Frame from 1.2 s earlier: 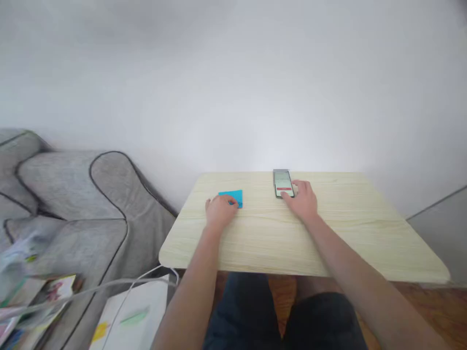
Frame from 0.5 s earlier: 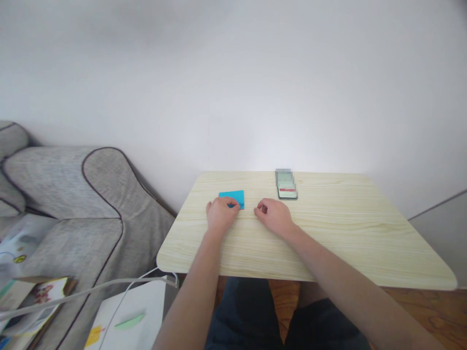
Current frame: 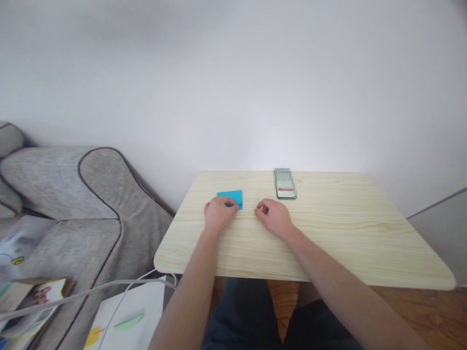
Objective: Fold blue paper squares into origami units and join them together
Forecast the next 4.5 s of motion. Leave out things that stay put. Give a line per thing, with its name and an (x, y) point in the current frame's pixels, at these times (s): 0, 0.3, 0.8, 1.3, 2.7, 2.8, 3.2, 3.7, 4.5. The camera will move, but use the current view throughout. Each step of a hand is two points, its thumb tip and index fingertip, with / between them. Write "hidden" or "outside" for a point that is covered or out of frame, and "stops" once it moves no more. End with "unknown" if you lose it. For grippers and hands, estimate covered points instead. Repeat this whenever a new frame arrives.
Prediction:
blue paper square: (231, 199) (231, 199) (230, 199) (233, 196) (287, 199) (286, 204) (283, 218) stops
left hand: (237, 206)/(237, 206) (237, 202)/(234, 205) (234, 203)/(234, 204) (234, 198)/(236, 197) (274, 181)/(277, 184) (280, 175)/(282, 178) (305, 144)/(309, 149) (287, 198)/(288, 199) (274, 221)/(279, 219)
right hand: (258, 210)/(258, 210) (258, 211)/(258, 211) (258, 211)/(258, 211) (258, 211)/(258, 211) (299, 202)/(297, 199) (297, 208)/(293, 204) (295, 222)/(287, 215) (300, 229)/(293, 221) (300, 229)/(291, 225)

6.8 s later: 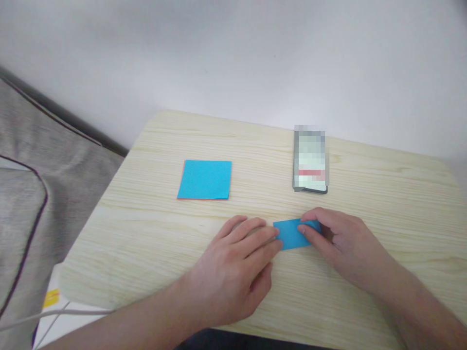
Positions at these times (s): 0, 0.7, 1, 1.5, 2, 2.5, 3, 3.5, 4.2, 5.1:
right hand: (303, 227)/(303, 229) (302, 227)/(306, 222) (302, 226)/(304, 223) (301, 227)/(303, 224) (303, 226)/(306, 214) (305, 226)/(307, 215) (312, 229)/(314, 217) (318, 235)/(317, 227) (302, 243)/(303, 239) (327, 246)/(332, 236)

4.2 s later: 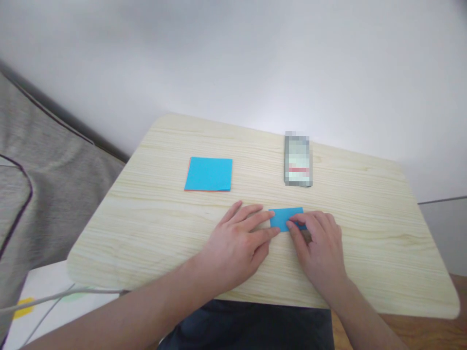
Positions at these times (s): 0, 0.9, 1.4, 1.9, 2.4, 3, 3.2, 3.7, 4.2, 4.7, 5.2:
blue paper square: (287, 219) (289, 221) (290, 220) (295, 217) (311, 223) (304, 223) (297, 226) (299, 234) (294, 232) (295, 228) (299, 230)
left hand: (267, 240)/(282, 233) (269, 243)/(281, 237) (278, 232)/(286, 219) (286, 226)/(286, 221) (302, 229)/(299, 228) (297, 231)/(288, 195) (287, 215)/(287, 194) (292, 220)/(288, 211) (289, 213)/(285, 219) (278, 217)/(279, 202) (273, 230)/(295, 226)
right hand: (292, 225)/(293, 222) (312, 227)/(315, 219) (313, 230)/(304, 221) (305, 230)/(304, 221) (323, 223)/(325, 213) (306, 221)/(300, 219) (300, 224)/(295, 223) (299, 225)/(298, 230) (301, 232)/(295, 236) (301, 226)/(303, 237) (308, 230)/(306, 237)

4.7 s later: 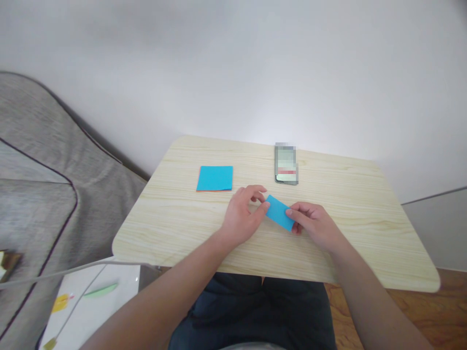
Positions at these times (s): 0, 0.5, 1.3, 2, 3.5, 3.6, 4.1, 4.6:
blue paper square: (280, 213) (283, 213) (282, 204) (283, 184) (278, 196) stops
left hand: (266, 204)/(266, 193) (263, 215)/(278, 210) (281, 199)/(283, 197) (277, 192)/(281, 187) (278, 197)/(274, 195) (278, 196)/(274, 195) (278, 197)/(275, 198) (279, 196)/(276, 198)
right hand: (285, 211)/(289, 221) (290, 213)/(291, 220) (293, 203)/(292, 205) (291, 197)/(290, 189) (285, 196)/(288, 187) (285, 195)/(287, 190) (285, 196)/(287, 194) (285, 200)/(287, 195)

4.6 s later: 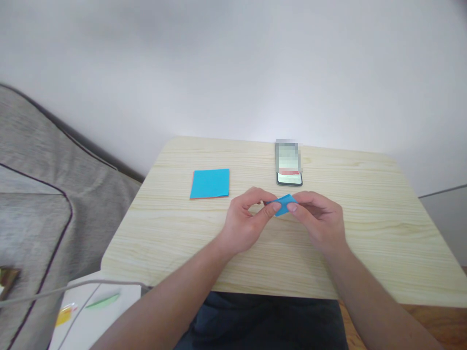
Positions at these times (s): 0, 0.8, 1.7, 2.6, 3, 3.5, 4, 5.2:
blue paper square: (284, 205) (278, 208) (278, 207) (277, 202) (276, 199) (281, 202) (279, 200) (285, 214)
left hand: (282, 205)/(278, 208) (280, 203)/(278, 205) (279, 202)/(274, 207) (273, 196)/(268, 202) (271, 196)/(268, 199) (276, 204)/(275, 192) (274, 204)/(274, 197) (272, 225)/(283, 226)
right hand: (289, 209)/(291, 203) (286, 211)/(286, 208) (288, 206)/(288, 204) (284, 207)/(282, 210) (283, 209)/(280, 210) (289, 204)/(290, 199) (287, 204)/(288, 198) (297, 217)/(290, 212)

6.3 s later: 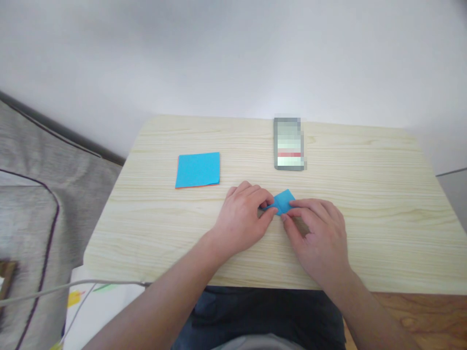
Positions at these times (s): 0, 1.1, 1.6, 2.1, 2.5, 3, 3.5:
left hand: (274, 210)/(272, 208) (272, 208)/(269, 206) (273, 208)/(270, 205) (273, 208)/(271, 205) (270, 207)/(271, 205) (265, 206)/(269, 206) (261, 204)/(272, 206)
right hand: (288, 218)/(288, 218) (287, 216)/(279, 208) (287, 217)/(281, 209) (285, 216)/(279, 204) stops

